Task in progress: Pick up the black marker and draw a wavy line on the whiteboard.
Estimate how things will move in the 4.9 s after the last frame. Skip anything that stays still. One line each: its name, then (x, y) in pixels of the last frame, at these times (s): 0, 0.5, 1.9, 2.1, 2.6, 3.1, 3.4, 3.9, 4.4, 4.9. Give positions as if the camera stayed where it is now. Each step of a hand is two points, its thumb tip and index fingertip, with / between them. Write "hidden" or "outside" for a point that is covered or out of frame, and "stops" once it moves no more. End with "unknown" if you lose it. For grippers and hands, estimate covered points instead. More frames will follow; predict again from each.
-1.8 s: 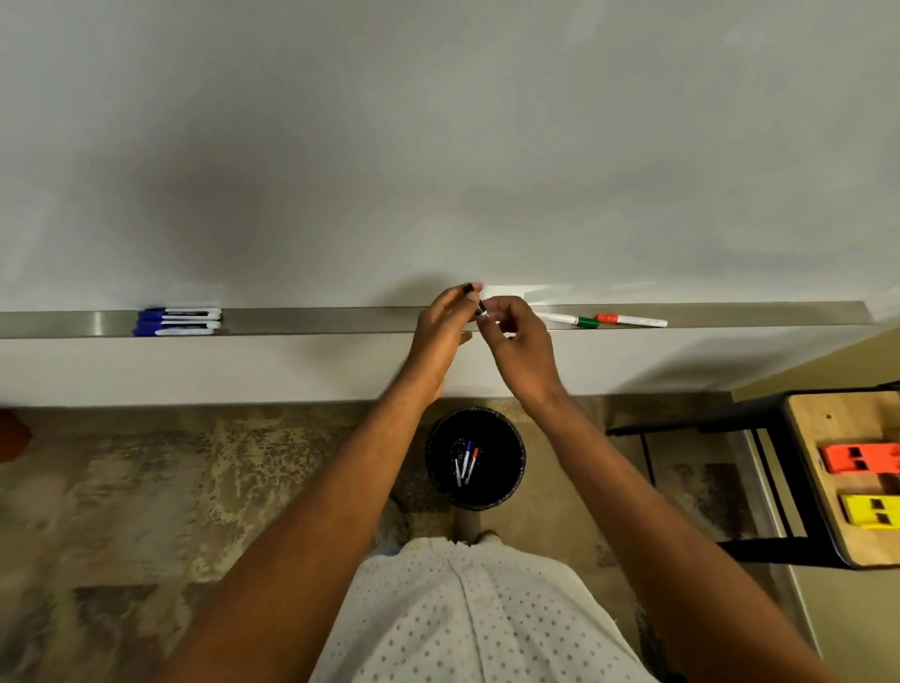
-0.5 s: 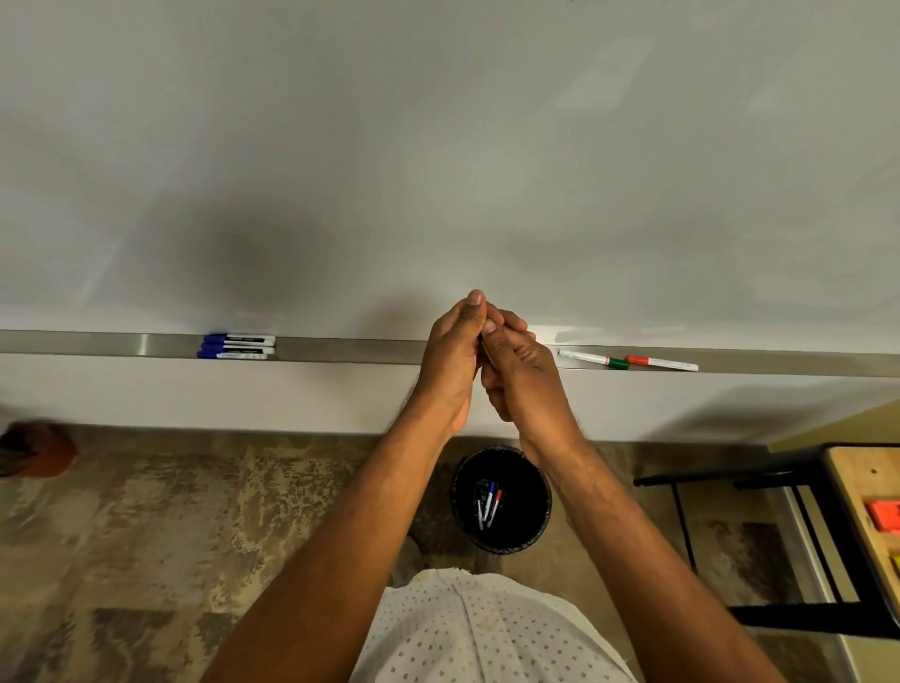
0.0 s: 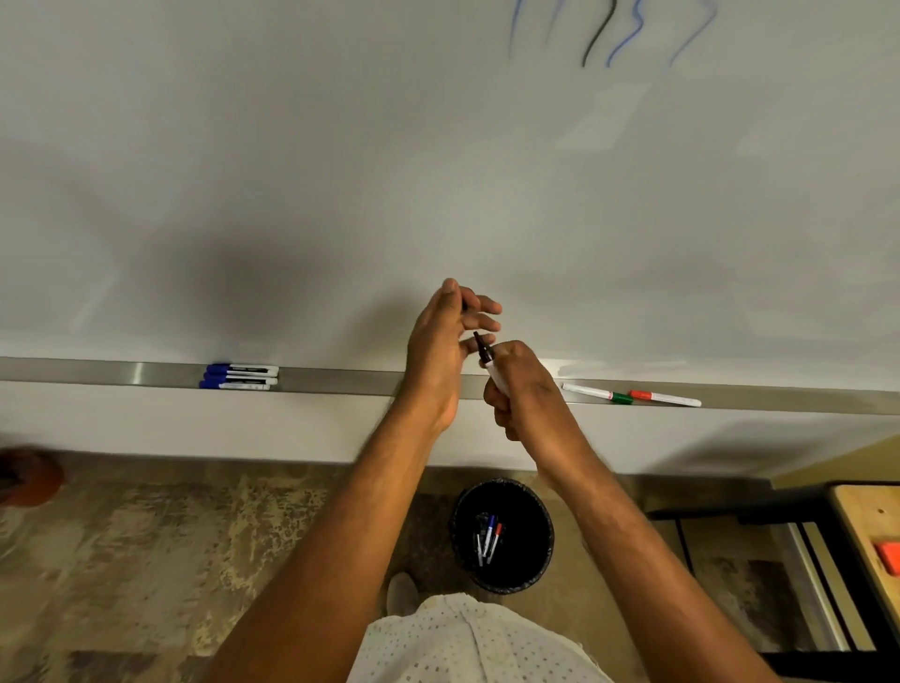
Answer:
black marker: (492, 369) (525, 192) outside outside outside (507, 90) (526, 159) (545, 305) (536, 408) (528, 452)
black marker cap: hidden (388, 177) outside outside outside (387, 87) (394, 165) (402, 256) (442, 371) (470, 425)
left hand: (452, 286)/(478, 312) (416, 138)/(410, 196) outside outside outside outside outside (432, 242)/(435, 247) (440, 355)/(448, 367) (455, 399)/(474, 415)
right hand: (503, 348)/(484, 368) (521, 207)/(519, 172) outside outside outside (483, 80)/(492, 60) (511, 149)/(512, 132) (529, 302)/(532, 293) (530, 409)/(524, 394) (530, 462)/(521, 444)

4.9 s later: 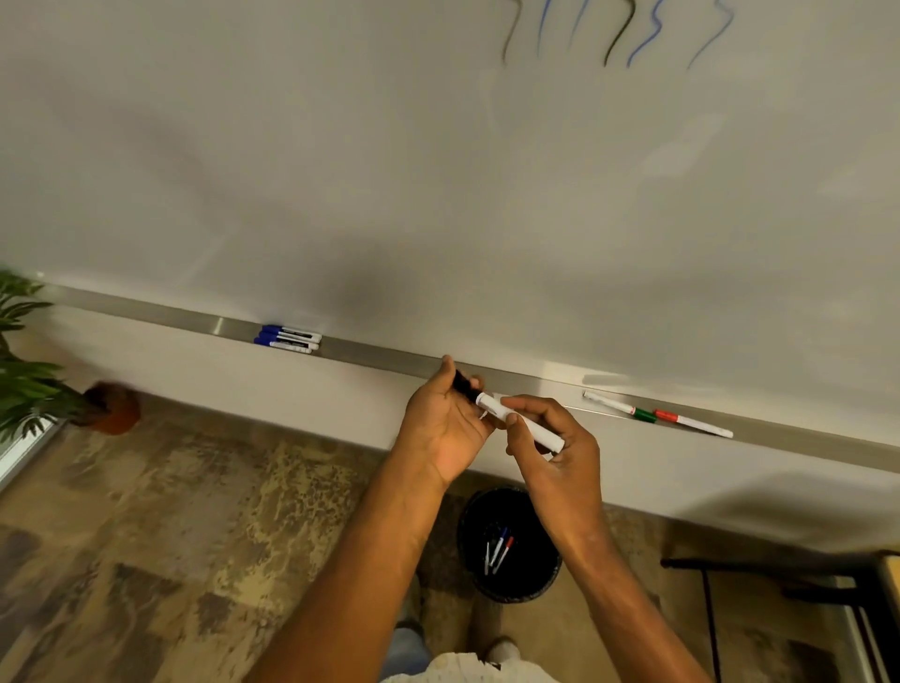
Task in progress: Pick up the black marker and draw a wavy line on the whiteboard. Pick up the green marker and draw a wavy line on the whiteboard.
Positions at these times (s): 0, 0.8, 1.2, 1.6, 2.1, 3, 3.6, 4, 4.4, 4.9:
black marker: (512, 415) (471, 411) (424, 388) (382, 367) (336, 355) (305, 339) (300, 340) (301, 338) (293, 336) (293, 336)
black marker cap: (464, 384) (433, 383) (391, 363) (348, 344) (300, 335) (279, 330) (275, 331) stops
left hand: (455, 360)/(468, 375) (423, 362)/(431, 366) (380, 345)/(384, 348) (336, 331)/(340, 334) (307, 338)/(306, 335) (274, 335)/(260, 324) (288, 341)/(262, 325) (290, 340)/(264, 325) (346, 366)/(325, 341) (484, 421)/(475, 386)
right hand: (510, 422)/(503, 404) (463, 422)/(460, 389) (409, 389)/(410, 361) (362, 362)/(360, 348) (324, 352)/(321, 345) (310, 337)/(306, 329) (312, 348)/(303, 335) (314, 351)/(310, 334) (372, 370)/(374, 350) (507, 405)/(515, 387)

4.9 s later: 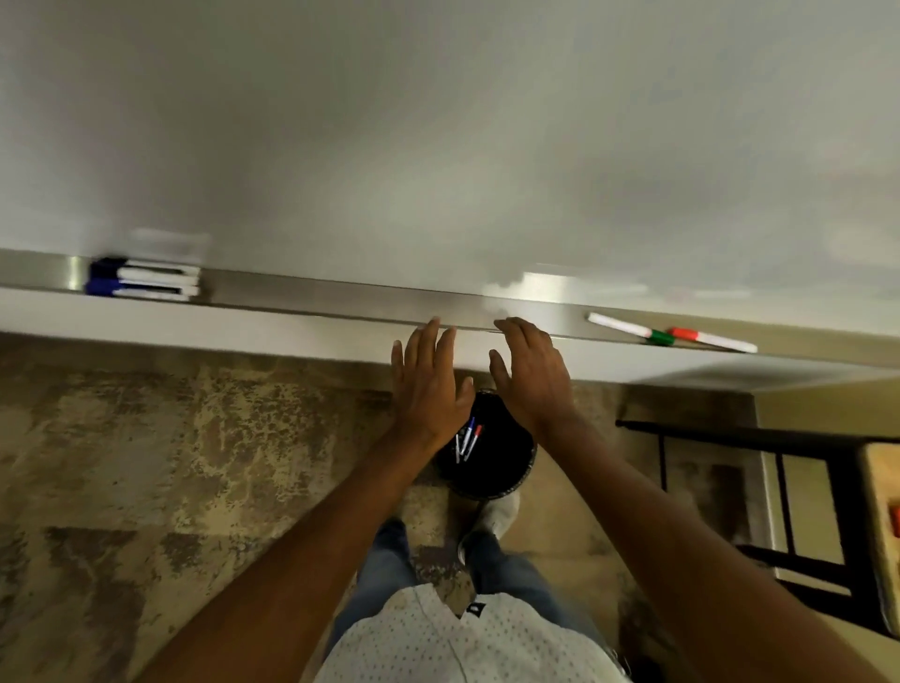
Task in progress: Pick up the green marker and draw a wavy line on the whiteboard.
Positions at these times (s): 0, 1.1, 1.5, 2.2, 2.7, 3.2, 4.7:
green marker: (630, 328) (625, 338) (635, 337) (681, 339) (544, 330) (458, 403) (604, 70)
green marker cap: (661, 338) hidden hidden (636, 328) (521, 298) hidden outside
left hand: (466, 380)/(449, 331) (603, 346)/(609, 326) (627, 335)/(630, 320) (622, 326)/(623, 330) (507, 289)/(517, 288) (457, 290)/(486, 318) unknown
right hand: (496, 354)/(502, 325) (654, 351)/(643, 332) (657, 349)/(649, 338) (654, 340)/(672, 327) (559, 361)/(550, 339) (456, 338)/(425, 357) (554, 35)/outside

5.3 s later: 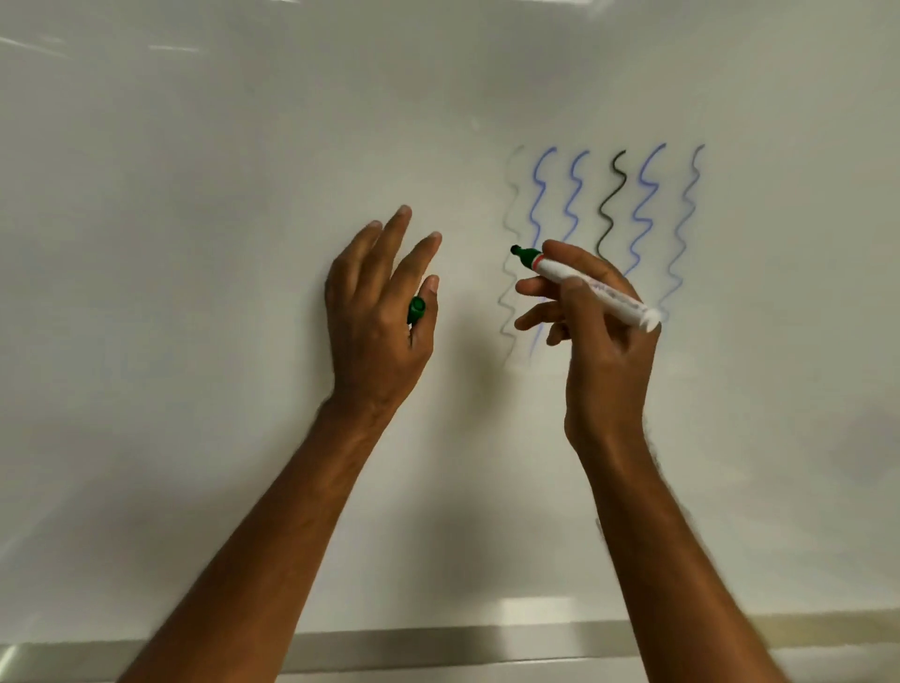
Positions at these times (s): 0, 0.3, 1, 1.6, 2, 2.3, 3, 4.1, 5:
green marker: (586, 287) (533, 239) (506, 296) (517, 397) (522, 437) (541, 486) (604, 670) outside outside
green marker cap: (416, 308) (419, 303) (422, 312) (421, 312) (421, 308) (429, 398) (512, 628) outside outside
left hand: (429, 273)/(425, 233) (424, 273)/(414, 223) (423, 281)/(414, 231) (423, 283)/(415, 236) (427, 285)/(416, 238) (443, 383)/(434, 384) (513, 613)/(537, 632) outside outside
right hand: (570, 272)/(543, 254) (522, 216)/(512, 198) (492, 286)/(492, 258) (502, 393)/(498, 367) (513, 433)/(504, 413) (531, 481)/(533, 474) outside/(597, 663) outside outside

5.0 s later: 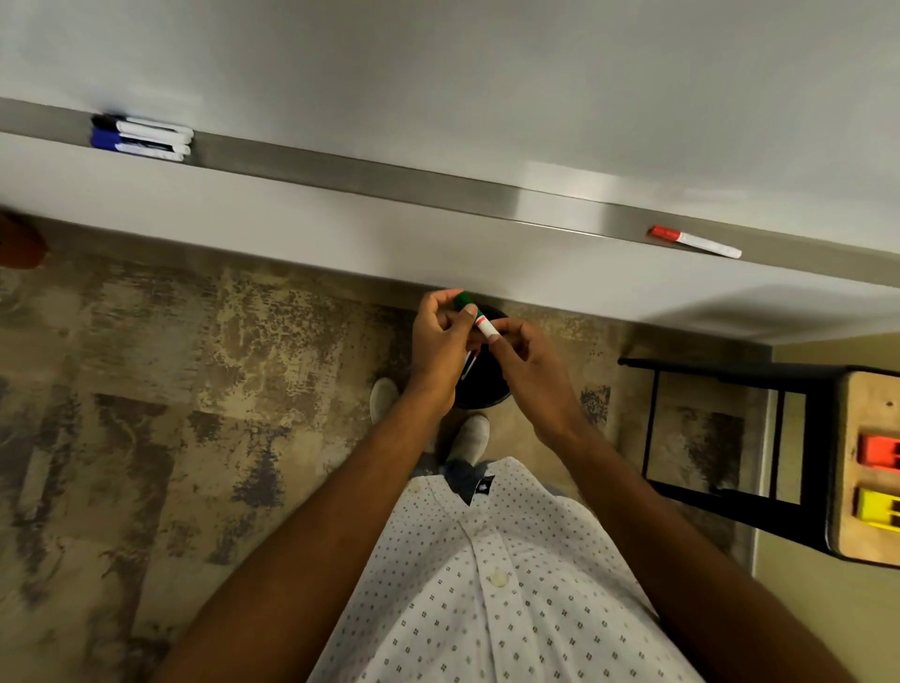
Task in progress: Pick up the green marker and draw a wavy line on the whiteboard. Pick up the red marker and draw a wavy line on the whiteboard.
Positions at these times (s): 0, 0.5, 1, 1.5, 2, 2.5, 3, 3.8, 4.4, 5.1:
green marker: (487, 327) (479, 368) (503, 381) (470, 372) stops
red marker: (695, 242) (695, 242) (695, 242) (695, 242) (695, 242) (695, 242) (695, 242) (691, 242) (680, 244) (588, 248)
green marker cap: (465, 301) (456, 341) (489, 359) (485, 342) hidden hidden hidden hidden hidden hidden
red marker cap: (664, 234) (664, 234) (664, 234) (664, 234) (664, 234) (664, 234) (664, 234) (663, 233) (658, 239) (582, 229)
left hand: (469, 311)/(461, 298) (458, 344)/(452, 338) (453, 367)/(450, 357) (465, 365)/(463, 349) (475, 357)/(474, 339) (510, 330)/(509, 306) (560, 288)/(565, 256) (562, 259)/(564, 207) (555, 264)/(559, 215) (553, 224)/(549, 223)
right hand: (495, 336)/(485, 328) (482, 375)/(478, 368) (501, 382)/(502, 384) (503, 381)/(505, 383) (518, 369)/(517, 372) (573, 365)/(572, 359) (656, 316)/(652, 307) (683, 244)/(693, 225) (692, 240)/(688, 237) (599, 250)/(594, 250)

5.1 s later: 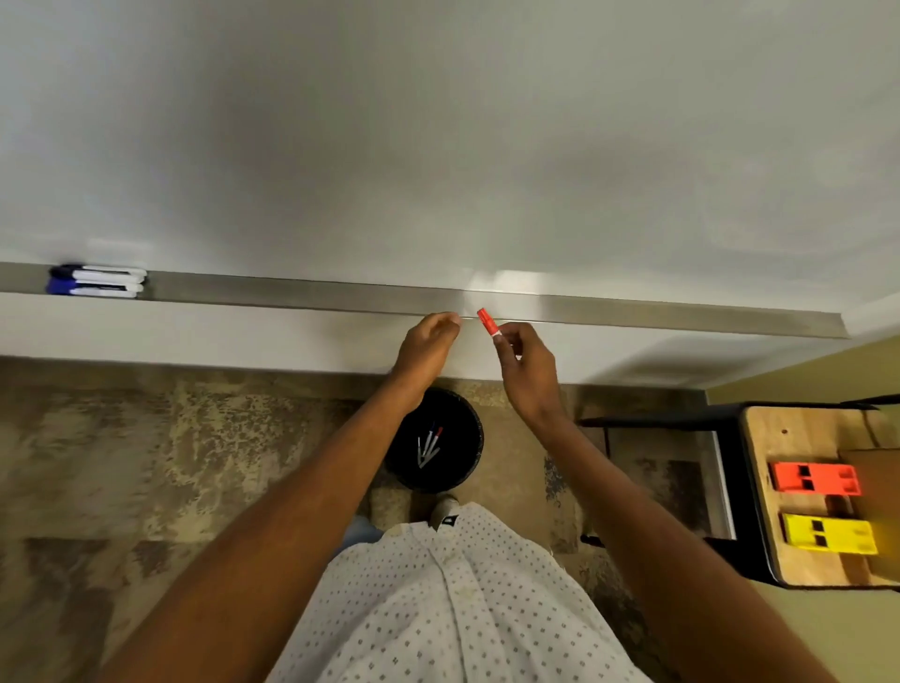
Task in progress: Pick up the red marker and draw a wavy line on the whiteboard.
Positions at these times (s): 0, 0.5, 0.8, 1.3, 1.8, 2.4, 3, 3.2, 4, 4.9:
red marker: (496, 334) (414, 402) (382, 390) (328, 370) (262, 345) outside hidden hidden outside outside
red marker cap: (487, 320) (386, 357) (338, 340) (259, 310) (157, 273) outside hidden hidden outside outside
left hand: (459, 320)/(459, 318) (384, 345)/(422, 355) (340, 351)/(366, 382) (283, 343)/(314, 380) (152, 257)/(190, 279) outside unknown
right hand: (500, 336)/(498, 336) (402, 374)/(381, 391) (353, 389)/(329, 407) (303, 388)/(267, 392) (227, 339)/(215, 347) outside unknown

